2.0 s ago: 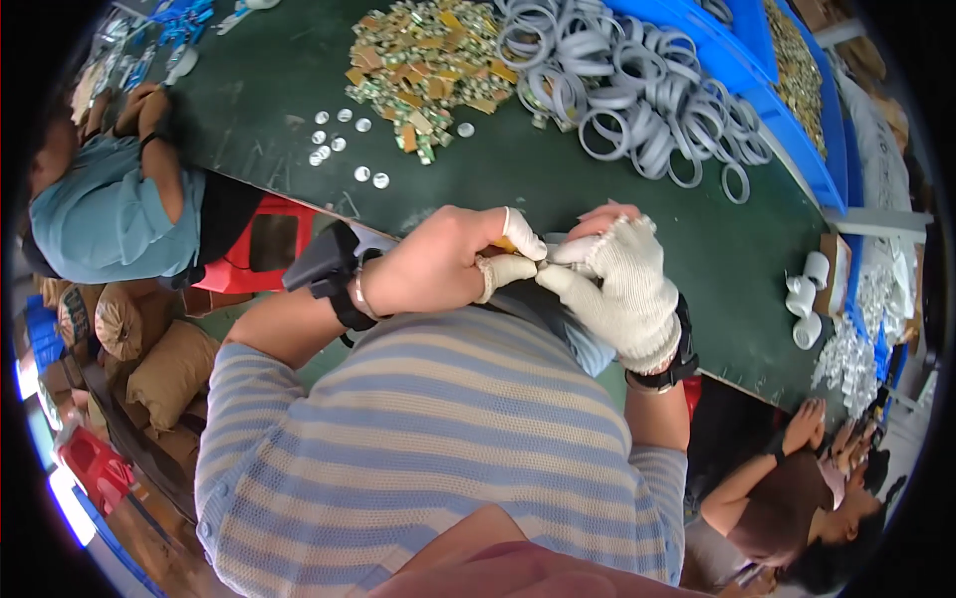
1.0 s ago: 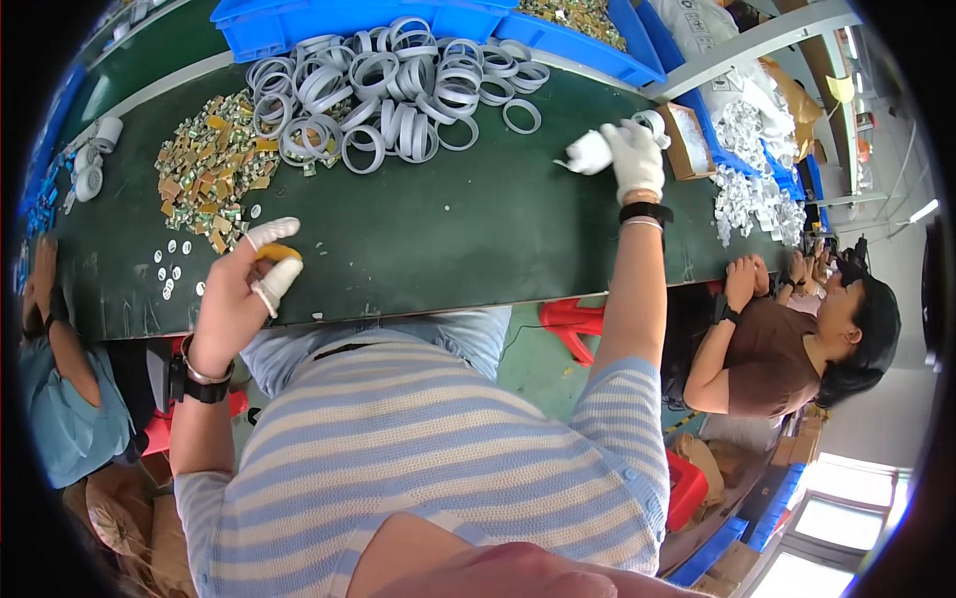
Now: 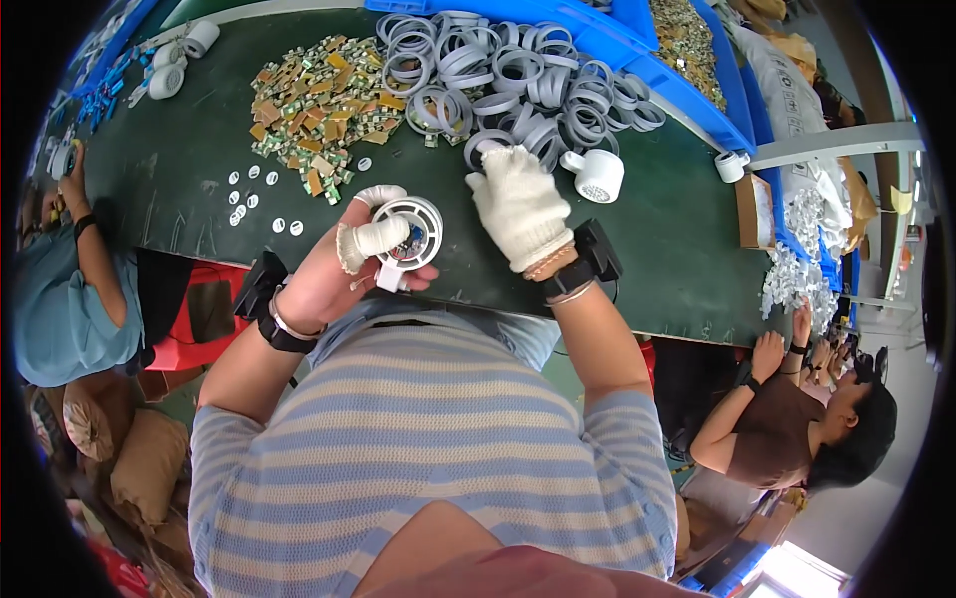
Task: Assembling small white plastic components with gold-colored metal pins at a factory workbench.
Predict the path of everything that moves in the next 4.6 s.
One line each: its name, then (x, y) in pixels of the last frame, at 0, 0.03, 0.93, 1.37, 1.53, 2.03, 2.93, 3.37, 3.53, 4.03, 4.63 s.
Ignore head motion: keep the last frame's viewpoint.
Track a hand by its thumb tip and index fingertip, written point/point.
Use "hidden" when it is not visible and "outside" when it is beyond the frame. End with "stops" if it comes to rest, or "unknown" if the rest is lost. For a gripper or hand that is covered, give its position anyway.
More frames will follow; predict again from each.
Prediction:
white plastic housing: (408, 235) (405, 235) (432, 284) (452, 221) (452, 223) (452, 230) (478, 273) (529, 234) (532, 232) (538, 231) (512, 258)
grey plastic ring: (488, 149) (486, 149) (491, 254) (462, 256) (465, 260) (464, 263) (483, 282) (536, 230) (541, 229) (543, 225) hidden
small green circuit board: hidden hidden hidden hidden hidden hidden hidden (395, 217) (423, 224) (435, 226) (456, 259)
small bunch of gold and green circuit boards: hidden hidden hidden hidden hidden hidden hidden (384, 174) (418, 168) stops
left hand: (392, 219)/(406, 196) (390, 221)/(400, 196) (434, 324)/(464, 267) (449, 300)/(440, 175) (452, 304)/(440, 175) (453, 310)/(443, 182) (478, 320)/(493, 243) (377, 191)/(384, 165) (387, 186)/(391, 159) (425, 239)/(432, 221) (448, 275)/(461, 247)
right hand: (475, 182)/(481, 151) (478, 179)/(481, 151) (515, 277)/(512, 232) (495, 282)/(486, 253) (497, 288)/(486, 256) (497, 282)/(484, 249) (464, 256)/(467, 235) (525, 198)/(537, 188) (556, 210)/(566, 193) (513, 274)/(512, 261) (483, 269)/(486, 254)

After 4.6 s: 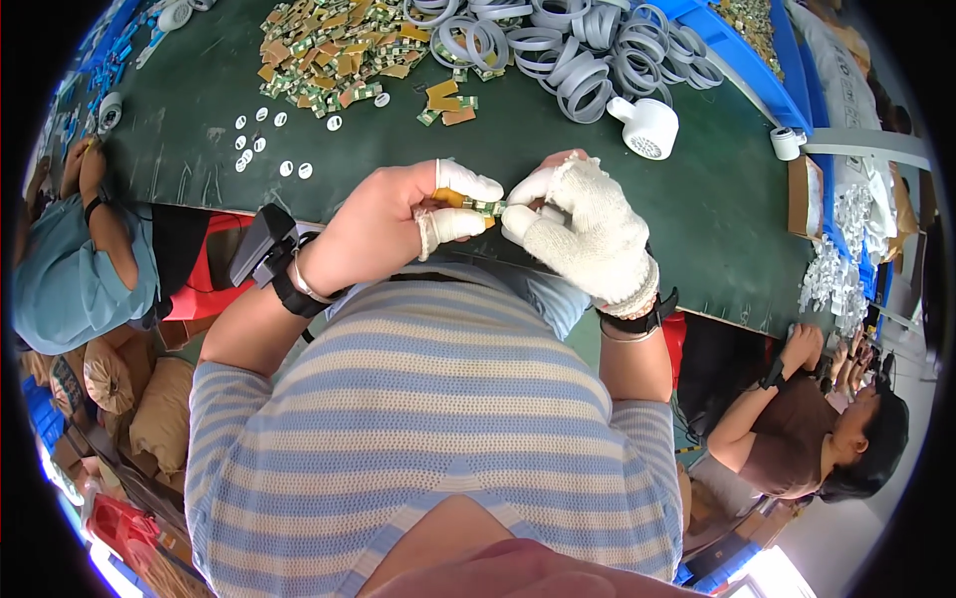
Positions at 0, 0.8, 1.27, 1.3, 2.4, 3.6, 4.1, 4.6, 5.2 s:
white plastic housing: (550, 212) (522, 216) (519, 231) (520, 231) (173, 4) (173, 4) hidden hidden hidden
white plastic housing: (648, 127) (648, 127) (648, 127) (648, 127) (657, 131) (415, 187) (436, 213) (436, 217) (483, 162)
grey plastic ring: hidden hidden hidden hidden hidden (582, 97) (500, 204) (483, 195) (489, 203)
small green circuit board: (484, 208) (491, 212) (497, 232) (497, 232) (194, 45) hidden hidden hidden hidden
left hand: (473, 226)/(491, 195) (477, 230)/(483, 203) (483, 237)/(494, 219) (483, 239)/(494, 220) (219, 123)/(206, 85) (407, 197)/(420, 136) (397, 246)/(473, 191) (418, 253)/(471, 192) (465, 252)/(460, 114)
right hand: (515, 221)/(520, 205) (522, 225)/(526, 214) (516, 248)/(523, 232) (516, 250)/(522, 233) (634, 151)/(671, 109) (581, 115)/(589, 108) (534, 235)/(529, 183) (497, 253)/(508, 209) (522, 238)/(523, 201)

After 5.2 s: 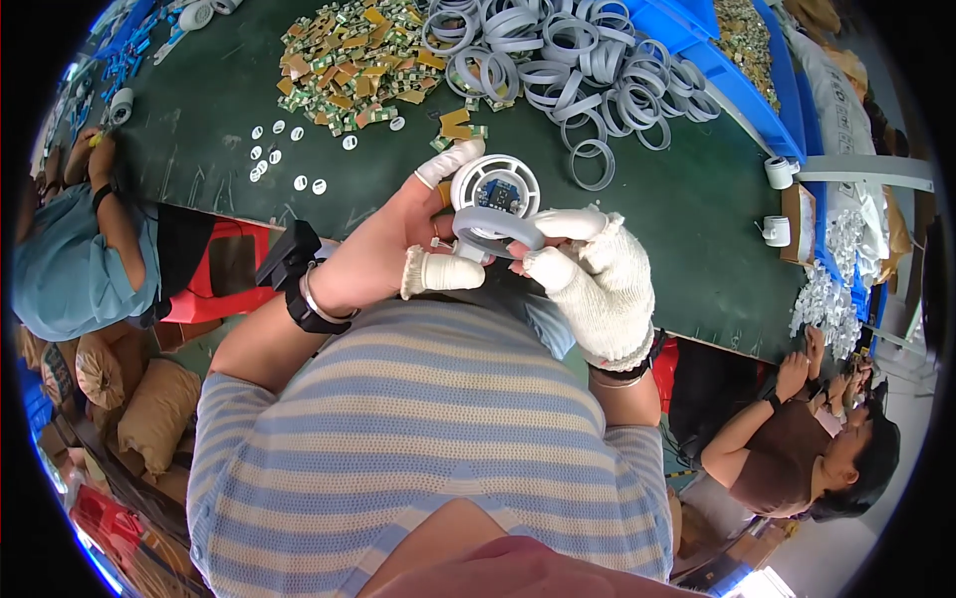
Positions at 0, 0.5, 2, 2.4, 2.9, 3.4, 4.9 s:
white plastic housing: (496, 193) (486, 195) (502, 260) (554, 223) (560, 197) (546, 241) (530, 239)
grey plastic ring: (497, 230) (497, 235) (506, 268) (534, 228) (564, 184) hidden (512, 223)
small green circuit board: hidden hidden hidden hidden (478, 142) (494, 225) (491, 245)
left hand: (475, 275)/(474, 143) (481, 281)/(470, 144) (496, 311)/(520, 230) (452, 152)/(460, 134) (460, 162)/(475, 130) (479, 231)/(498, 212) (477, 254)/(483, 234)
right hand: (527, 264)/(529, 230) (531, 263)/(529, 228) (481, 260)/(503, 211) (550, 195)/(564, 185) (543, 233)/(545, 226) (523, 246)/(522, 238) (516, 254)/(522, 243)

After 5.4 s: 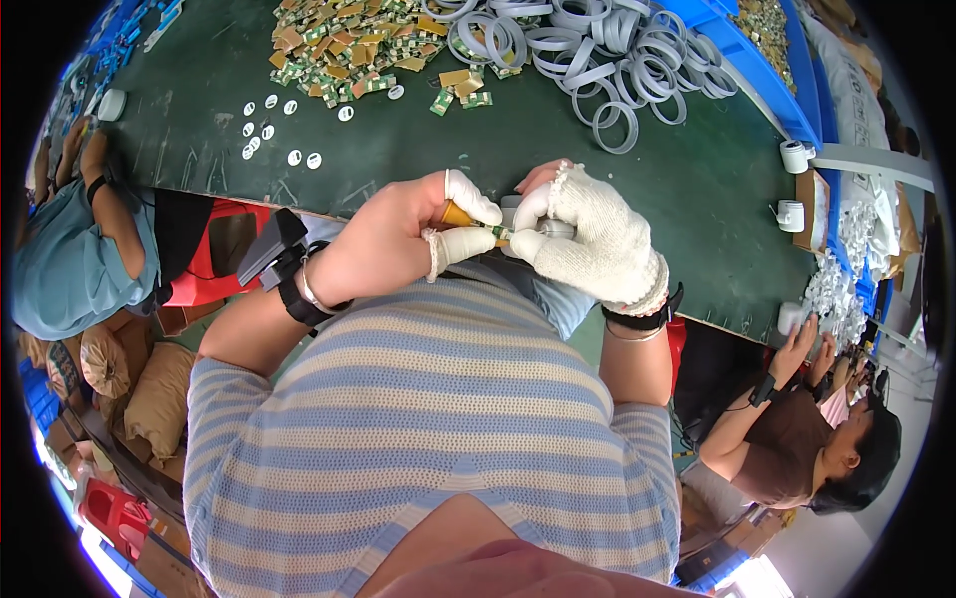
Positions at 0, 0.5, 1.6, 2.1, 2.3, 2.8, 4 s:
white plastic housing: (535, 224) (527, 229) (510, 214) (160, 15) (160, 15) (160, 15) hidden
white plastic housing: (790, 317) (790, 317) (790, 317) (760, 161) (753, 157) (493, 149) (490, 154)
grey plastic ring: (615, 127) (615, 127) (615, 127) (615, 127) (615, 127) (612, 125) (504, 195)
small green circuit board: (500, 235) (498, 227) (483, 223) hidden hidden hidden hidden
left hand: (484, 239)/(493, 221) (479, 238)/(487, 215) (449, 230)/(458, 207) (299, 121)/(288, 62) (429, 196)/(442, 124) (464, 166)/(449, 94) (489, 253)/(473, 107)
right hand: (519, 240)/(528, 227) (519, 236)/(527, 223) (496, 244)/(506, 208) (756, 137)/(786, 146) (734, 144)/(756, 145) (589, 158)/(616, 128) (545, 224)/(540, 185)

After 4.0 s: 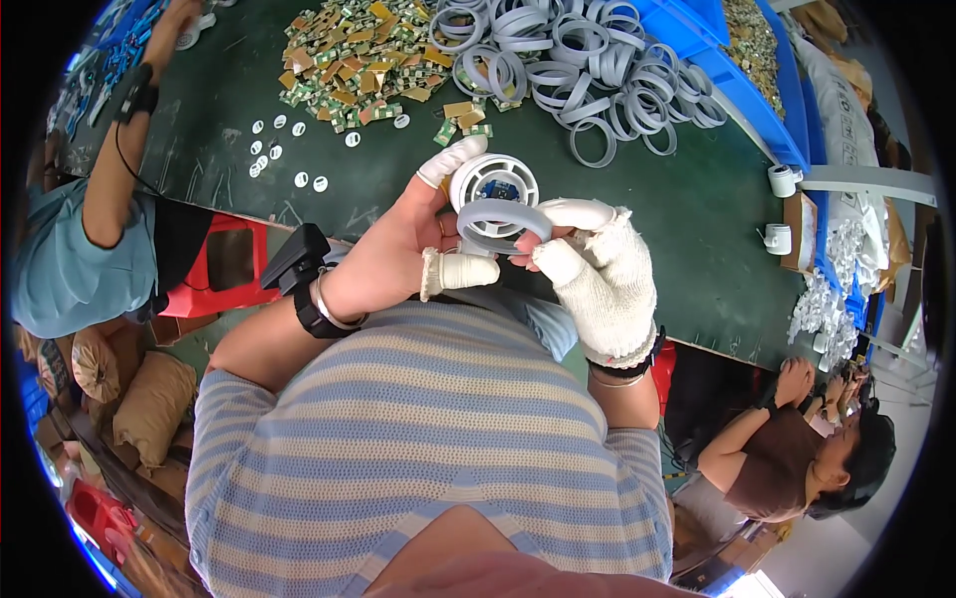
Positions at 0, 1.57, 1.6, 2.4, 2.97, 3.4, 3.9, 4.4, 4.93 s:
white plastic housing: (494, 190) (499, 225) (500, 225) (557, 218) (553, 196) (541, 241) (533, 247) (518, 238) (338, 193)
grey plastic ring: (503, 226) (503, 239) (505, 238) (562, 213) (564, 185) (526, 224) (519, 227) (510, 225) (366, 198)
small green circuit board: hidden (447, 133) (447, 133) (468, 166) (483, 190) (503, 240) (499, 252) (495, 255) (304, 134)
left hand: (488, 280)/(476, 139) (492, 288)/(493, 174) (492, 289)/(496, 179) (427, 128)/(429, 110) (469, 181)/(475, 166) (481, 248)/(493, 217) (480, 260)/(488, 238) (479, 262)/(483, 242) (291, 154)/(287, 124)
right hand: (541, 254)/(537, 216) (523, 243)/(541, 184) (521, 236)/(544, 172) (549, 173)/(568, 164) (533, 236)/(538, 230) (515, 259)/(523, 252) (519, 257)/(524, 254) (509, 265)/(516, 251) (541, 258)/(557, 212)

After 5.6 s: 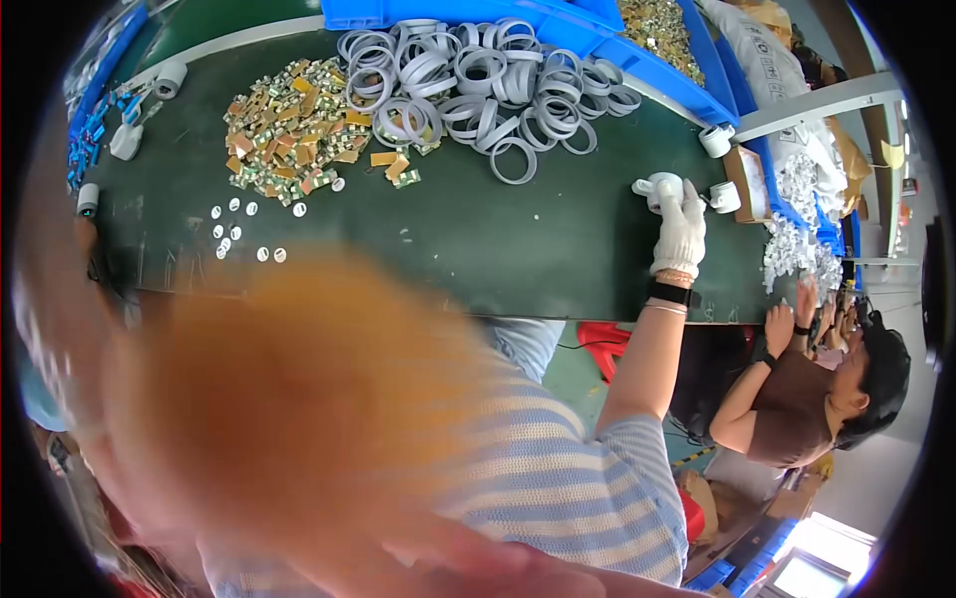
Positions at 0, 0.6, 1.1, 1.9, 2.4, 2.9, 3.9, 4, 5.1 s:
white plastic housing: (663, 191) (642, 189) (407, 213) (431, 219) (433, 222) (468, 229) (527, 241) (533, 228) (501, 274)
grey plastic ring: (512, 160) (512, 160) (514, 159) (446, 251) (445, 251) (450, 253) (535, 243) (539, 225) hidden
left hand: (44, 389)/(222, 366) (191, 286)/(260, 97) (398, 218)/(405, 187) (444, 298)/(413, 184) (445, 287)/(410, 183) unknown
right hand: (665, 184)/(685, 184) (625, 191)/(661, 168) (493, 199)/(509, 163) (480, 267)/(476, 242) (479, 269)/(475, 247) (484, 267)/(480, 245) (516, 205)/(530, 205) (518, 192)/(536, 185) (481, 285)/(481, 280)

